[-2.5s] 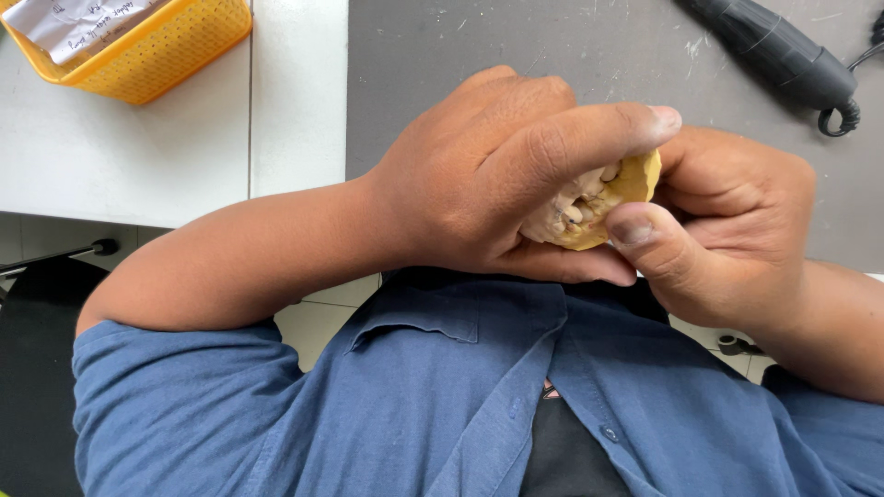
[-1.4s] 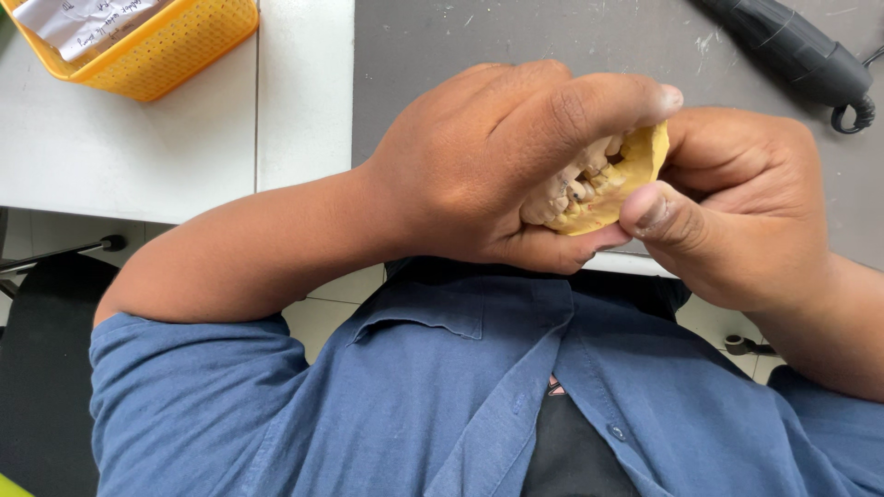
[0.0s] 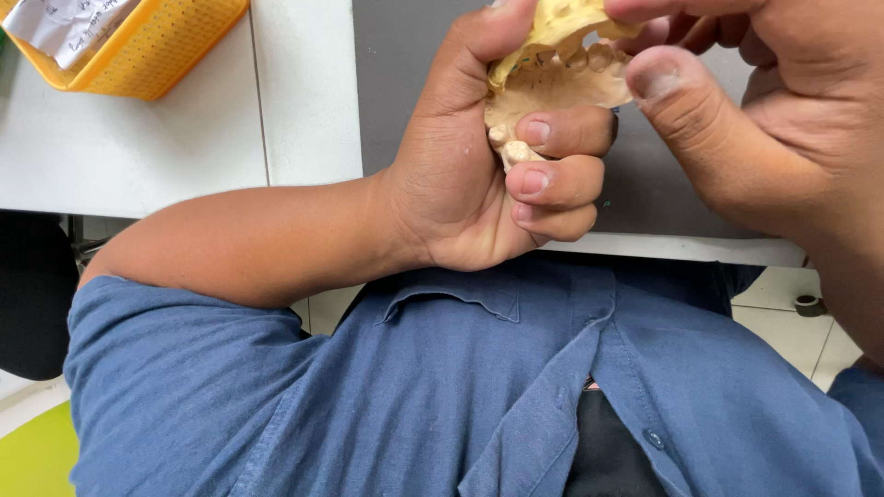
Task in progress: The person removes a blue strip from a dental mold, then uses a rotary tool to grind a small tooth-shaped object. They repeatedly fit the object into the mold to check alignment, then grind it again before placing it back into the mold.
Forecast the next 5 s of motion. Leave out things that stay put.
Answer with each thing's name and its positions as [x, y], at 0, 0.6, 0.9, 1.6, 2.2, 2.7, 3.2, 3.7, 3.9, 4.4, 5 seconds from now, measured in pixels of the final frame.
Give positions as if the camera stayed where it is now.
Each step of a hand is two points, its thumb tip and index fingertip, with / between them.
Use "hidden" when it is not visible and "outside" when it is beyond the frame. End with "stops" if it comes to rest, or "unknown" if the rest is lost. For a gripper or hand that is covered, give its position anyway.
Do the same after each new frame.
beige dental cast: [541, 99] [554, 130] [551, 120] [557, 125] [554, 133] [553, 151] [552, 163] [559, 154] [557, 160] [577, 143] [572, 125]
yellow dental cast: [559, 28] [615, 126] [611, 114] [607, 108] [610, 118] [611, 134] [614, 142] [618, 127] [619, 135] [629, 136] [615, 134]
left hand: outside/[583, 90] [579, 180]/[607, 47] [575, 190]/[591, 44] [606, 174]/[621, 31] [601, 167]/[622, 32] [611, 176]/[641, 50] [609, 174]/[636, 63] [612, 186]/[632, 51] [611, 187]/[637, 63] [559, 188]/[632, 76] [555, 156]/[611, 72]
right hand: [637, 82]/[644, 34] [648, 149]/[654, 76] [629, 138]/[617, 117] [616, 136]/[615, 98] [627, 150]/[626, 120] [627, 170]/[633, 137] [628, 179]/[630, 146] [641, 156]/[636, 141] [642, 162]/[635, 133] [649, 175]/[643, 140] [632, 170]/[637, 134]

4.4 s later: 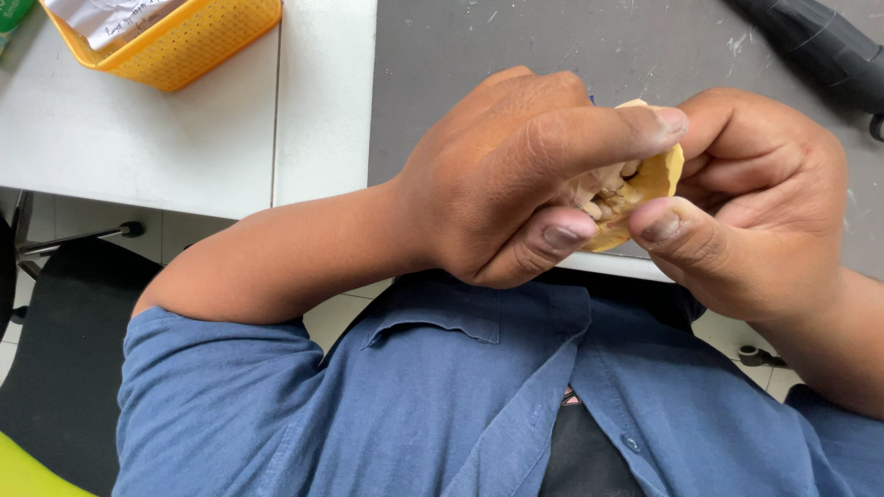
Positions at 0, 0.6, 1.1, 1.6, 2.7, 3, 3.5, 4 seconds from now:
beige dental cast: [594, 186] [589, 167] [597, 129] [567, 69] outside [563, 34] stops
yellow dental cast: [646, 188] [632, 183] [636, 155] [668, 130] [666, 132] [645, 92] [609, 29] [609, 29]
small tooth-shaped crown: hidden hidden hidden [652, 155] [620, 128] [606, 114] [603, 124] [611, 127]
left hand: [575, 228]/[652, 132] [572, 196]/[630, 124] [556, 136]/[622, 78] [530, 25]/[580, 39] [611, 150]/[609, 119] [589, 135]/[590, 105] [589, 132]/[583, 118] [598, 139]/[600, 125]
right hand: [660, 215]/[653, 179] [643, 210]/[647, 173] [660, 173]/[650, 143] [709, 143]/[667, 107] [639, 156]/[676, 102] [624, 123]/[647, 78] [649, 89]/[657, 69] [611, 121]/[646, 107]

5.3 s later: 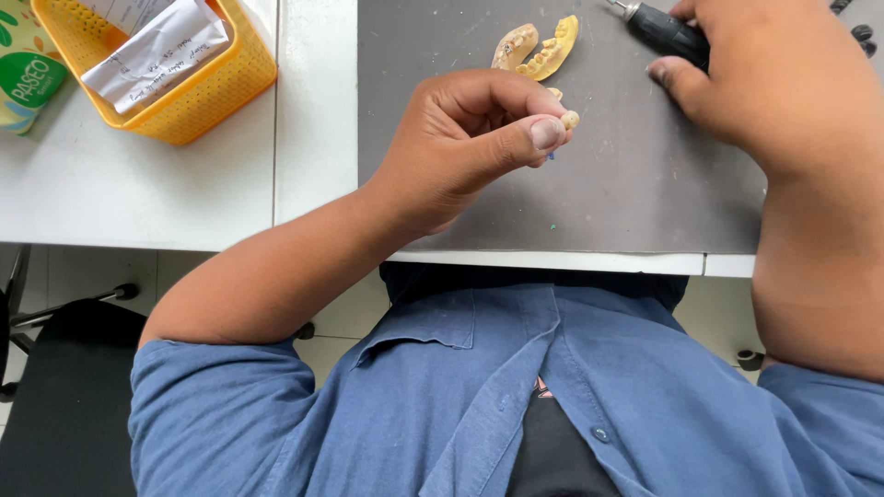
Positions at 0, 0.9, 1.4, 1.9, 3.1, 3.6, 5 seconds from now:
small tooth-shaped crown: [569, 120] [561, 143] [567, 154] [563, 160] stops
black rotary tool: [684, 41] [667, 123] [646, 138] [634, 148] stops
left hand: [543, 133]/[550, 123] [555, 163]/[542, 150] [558, 169]/[547, 160] [549, 181]/[539, 169] [544, 181]/[537, 170] [549, 179]/[539, 167] [554, 175]/[540, 174]
right hand: [660, 65]/[689, 11] [565, 163]/[663, 128] [558, 171]/[648, 138] [554, 174]/[643, 145] [548, 176]/[637, 148] stops

